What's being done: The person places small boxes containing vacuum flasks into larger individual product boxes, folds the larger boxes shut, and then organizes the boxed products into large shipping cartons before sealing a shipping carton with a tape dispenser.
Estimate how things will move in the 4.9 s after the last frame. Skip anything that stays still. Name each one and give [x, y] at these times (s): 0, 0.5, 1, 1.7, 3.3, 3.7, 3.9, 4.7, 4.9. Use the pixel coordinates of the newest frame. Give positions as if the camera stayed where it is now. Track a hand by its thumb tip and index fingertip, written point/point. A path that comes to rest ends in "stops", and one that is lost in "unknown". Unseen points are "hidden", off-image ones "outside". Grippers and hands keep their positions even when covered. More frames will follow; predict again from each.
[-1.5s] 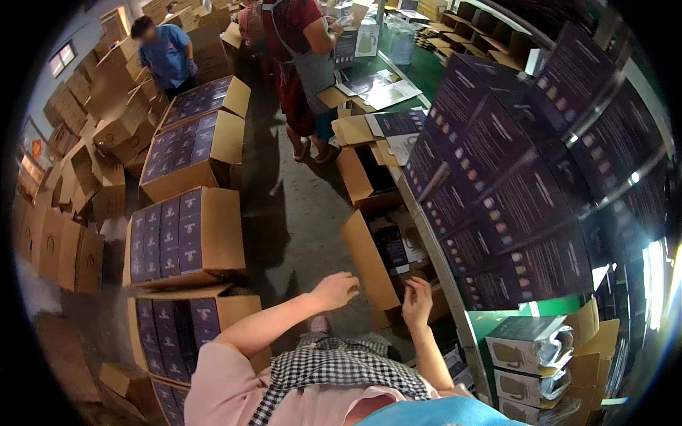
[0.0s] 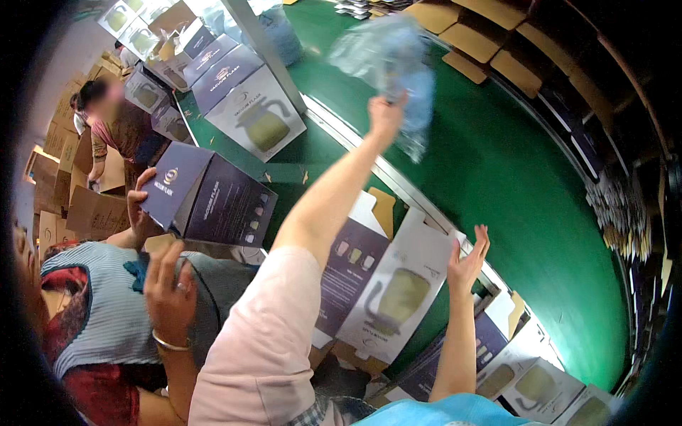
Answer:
blue vacuum flask in plastic bag: [403, 80] [500, 128] [512, 148] [510, 145] outside outside outside hidden hidden
blue vacuum flask in plastic bag: [275, 36] [275, 36] [275, 36] [284, 36] [441, 188] outside outside hidden hidden
left hand: [409, 92]/[409, 103] [388, 53]/[368, 41] [284, 15]/[268, 5] [280, 19]/[273, 10] [389, 199]/[390, 169] outside outside unknown
right hand: [458, 241]/[481, 226] [451, 166]/[494, 161] [458, 177]/[495, 176] [458, 173]/[496, 174] outside outside outside unknown

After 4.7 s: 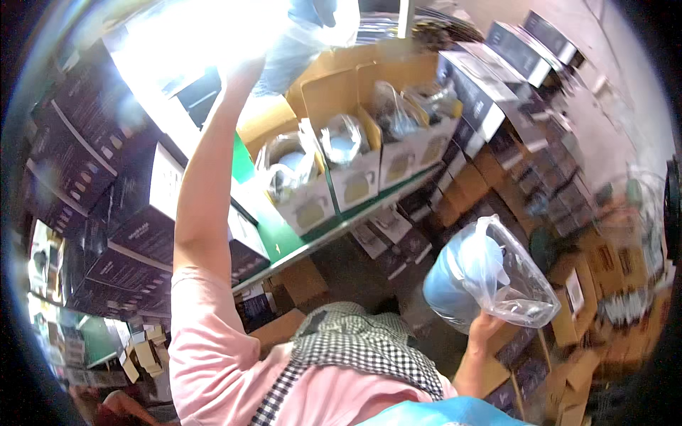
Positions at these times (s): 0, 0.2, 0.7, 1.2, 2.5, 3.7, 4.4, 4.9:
blue vacuum flask in plastic bag: [480, 275] [487, 221] [482, 153] [469, 78] [340, 64] [339, 96] hidden hidden
blue vacuum flask in plastic bag: [300, 37] [305, 41] [325, 77] [292, 122] [301, 100] [301, 100] hidden hidden
left hand: [262, 40]/[245, 38] [296, 37]/[282, 35] [302, 68]/[305, 67] [275, 119]/[278, 117] [339, 51]/[345, 39] [353, 72]/[350, 72] [366, 65]/[366, 66] [493, 200]/[489, 202]
right hand: [483, 300]/[501, 288] [502, 247]/[512, 234] [522, 164]/[516, 158] [530, 71]/[522, 71] [358, 51]/[356, 53] [376, 93]/[379, 91] [445, 191]/[447, 192] [458, 317]/[459, 318]

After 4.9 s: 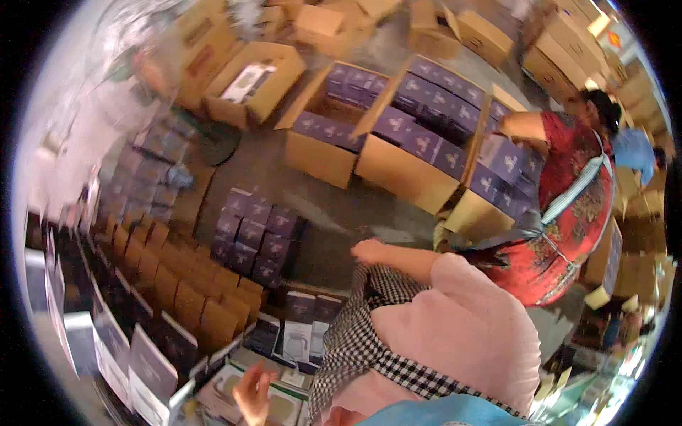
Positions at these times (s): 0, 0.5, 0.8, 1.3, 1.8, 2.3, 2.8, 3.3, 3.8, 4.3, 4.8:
large brown shipping carton: [357, 13] [357, 13] [357, 13] [357, 13] [357, 13] [357, 13] [357, 13] [357, 13] [357, 13] [348, 7] outside
left hand: [259, 368]/[257, 357] [300, 253]/[297, 248] [264, 186]/[262, 185] [236, 124]/[236, 125] [203, 75]/[203, 76] [213, 58]/[214, 59] [260, 16]/[262, 17] outside outside outside outside
right hand: [360, 263]/[359, 257] [370, 198]/[372, 193] [364, 175]/[368, 175] [330, 129]/[335, 131] [278, 91]/[282, 94] [289, 102]/[293, 106] [319, 36]/[322, 41] [322, 49]/[322, 53] [359, 43]/[358, 48] [416, 19]/[416, 21] [409, 6]/[411, 8]

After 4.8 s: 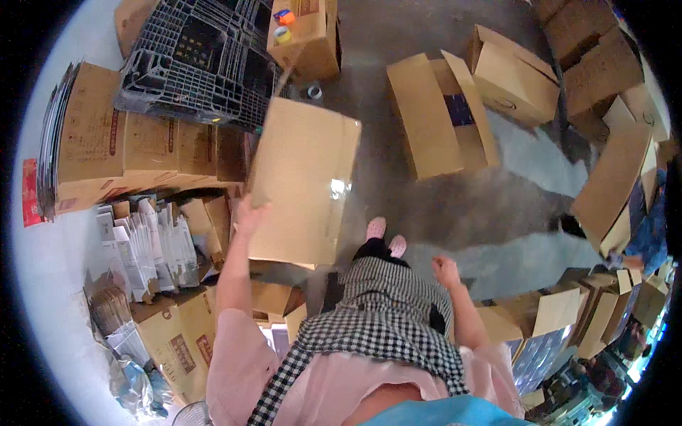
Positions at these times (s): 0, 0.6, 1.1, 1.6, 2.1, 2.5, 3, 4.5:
large brown shipping carton: [302, 181] [259, 180] [317, 161] [358, 156] [442, 203] [397, 154] [534, 135] hidden
large brown shipping carton: hidden hidden hidden [646, 215] [646, 215] [646, 215] [646, 215] [654, 204]
left hand: [267, 202]/[261, 195] [195, 209]/[202, 214] [244, 178]/[242, 184] [274, 160]/[287, 151] [397, 154]/[398, 148] [318, 93]/[312, 94] [550, 176]/[543, 168] [648, 191]/[647, 188]
right hand: [433, 263]/[436, 260] [411, 234]/[412, 226] [391, 217]/[389, 192] [371, 212]/[366, 199] [465, 281]/[463, 263] [474, 308]/[476, 304] [566, 272]/[563, 272] [647, 196]/[646, 199]

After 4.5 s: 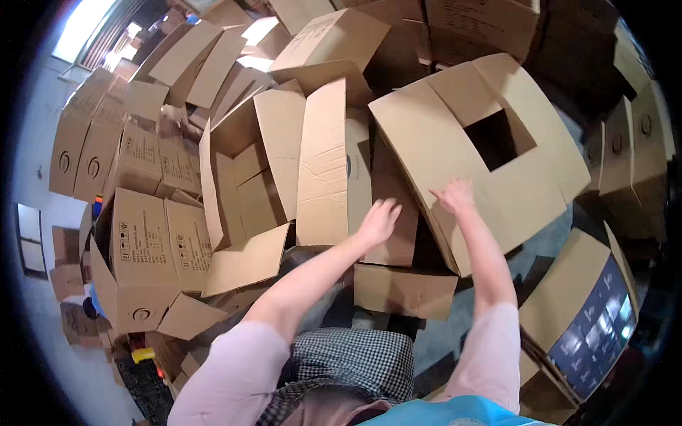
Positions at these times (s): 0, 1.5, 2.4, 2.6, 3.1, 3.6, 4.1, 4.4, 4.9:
large brown shipping carton: [480, 158] [625, 255] outside hidden outside outside outside outside outside
left hand: [398, 211]/[393, 203] [480, 259]/[479, 252] outside unknown
right hand: [435, 189]/[449, 188] [601, 328]/[599, 325] outside outside outside outside outside outside outside

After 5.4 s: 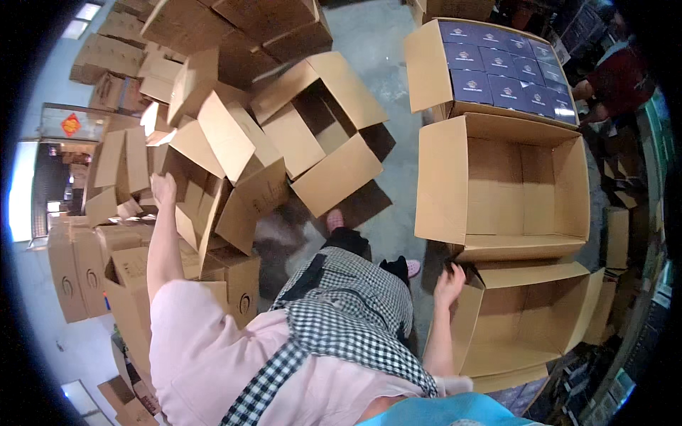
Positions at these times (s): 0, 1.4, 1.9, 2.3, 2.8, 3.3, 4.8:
large brown shipping carton: [318, 133] [331, 81] [325, 37] [348, 5] outside stops
left hand: [171, 174]/[169, 176] [321, 141]/[330, 154] [326, 106]/[329, 111] [304, 51]/[299, 54] [211, 158]/[200, 178] [192, 174]/[192, 177] [194, 114]/[182, 124]
right hand: [446, 273]/[455, 266] [363, 78]/[371, 81] [333, 32]/[345, 30] [360, 13]/[364, 1] [322, 55]/[328, 53] [215, 104]/[220, 98] [332, 53]/[351, 48]

